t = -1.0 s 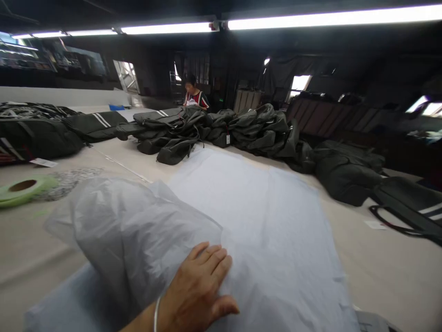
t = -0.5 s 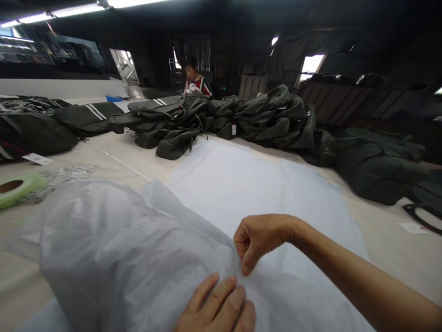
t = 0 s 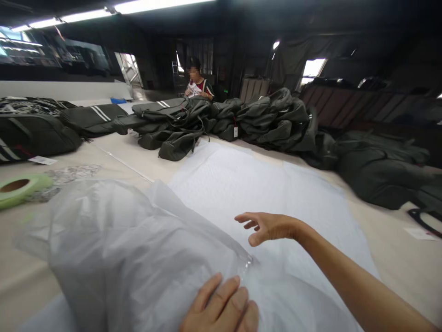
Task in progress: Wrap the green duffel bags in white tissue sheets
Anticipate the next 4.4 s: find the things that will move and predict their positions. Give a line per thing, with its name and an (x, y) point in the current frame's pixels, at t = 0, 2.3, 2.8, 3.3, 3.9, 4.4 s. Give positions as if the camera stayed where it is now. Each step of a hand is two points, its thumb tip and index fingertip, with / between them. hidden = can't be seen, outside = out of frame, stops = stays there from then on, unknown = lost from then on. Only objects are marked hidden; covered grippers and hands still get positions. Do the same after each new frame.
green duffel bag wrapped in white tissue: (148, 258) (99, 215) (108, 225) (99, 239) (122, 262) (127, 277)
left hand: (243, 318)/(251, 309) (74, 223)/(75, 239) (74, 231)/(88, 240) (66, 242)/(85, 221) (124, 247)/(137, 211) (99, 280)/(142, 223)
right hand: (248, 252)/(234, 223) (132, 183)/(140, 188) (147, 186)/(151, 195) (151, 186)/(152, 194) (165, 203)/(174, 218) (178, 207)/(185, 219)

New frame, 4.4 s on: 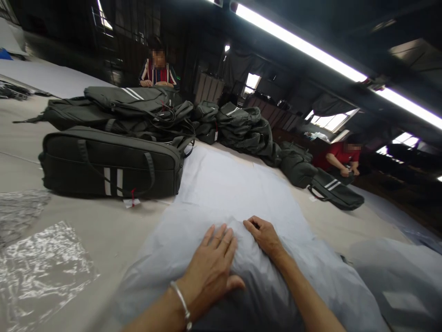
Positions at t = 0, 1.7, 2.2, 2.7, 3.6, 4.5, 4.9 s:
green duffel bag wrapped in white tissue: (252, 281) hidden (294, 288) (238, 293) (220, 238) (202, 242) (200, 244)
piece of clear tape: hidden (378, 301) hidden hidden (227, 220) (227, 232) (225, 232)
right hand: (247, 219)/(248, 226) (382, 293)/(373, 298) unknown

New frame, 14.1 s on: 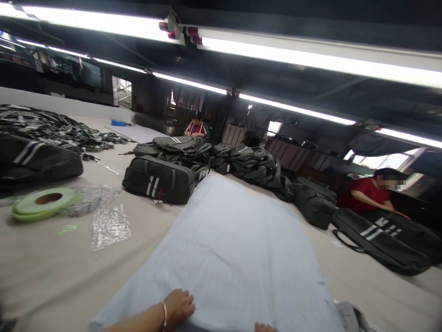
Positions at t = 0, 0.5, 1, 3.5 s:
white tissue wrapping sheet: (231, 263) (233, 248) (233, 248) (232, 226)

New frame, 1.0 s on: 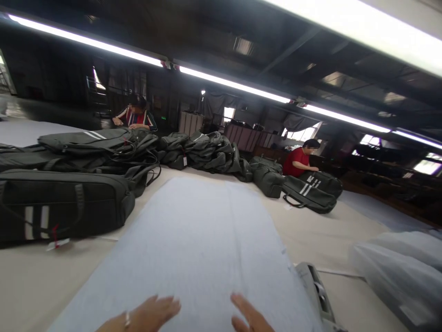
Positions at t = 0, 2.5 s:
white tissue wrapping sheet: (197, 258) (193, 236)
left hand: (182, 321)/(191, 277) (186, 260)/(183, 266)
right hand: (239, 292)/(239, 276) (226, 254)/(227, 241)

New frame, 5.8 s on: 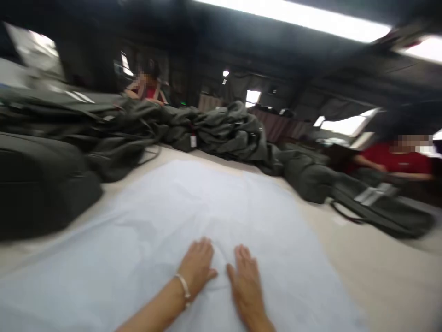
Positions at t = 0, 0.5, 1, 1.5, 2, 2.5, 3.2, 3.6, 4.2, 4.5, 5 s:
white tissue wrapping sheet: (180, 258) (191, 237) (173, 273) (174, 272) (175, 273) (176, 274) (176, 278) (177, 276) (195, 279) (189, 298) (187, 315)
left hand: (213, 270)/(215, 250) (217, 265)/(220, 247) (223, 271)/(221, 246) (219, 283)/(218, 254) (215, 290)/(218, 255) (221, 300)/(225, 263) (221, 300)/(225, 265) (222, 297)/(225, 266) (220, 294)/(225, 261) (218, 288)/(224, 259) (220, 297)/(226, 265)
right hand: (235, 270)/(241, 252) (234, 264)/(241, 248) (236, 272)/(242, 253) (237, 278)/(246, 259) (235, 290)/(245, 266) (233, 289)/(243, 266) (230, 287)/(236, 258) (222, 285)/(225, 260) unknown

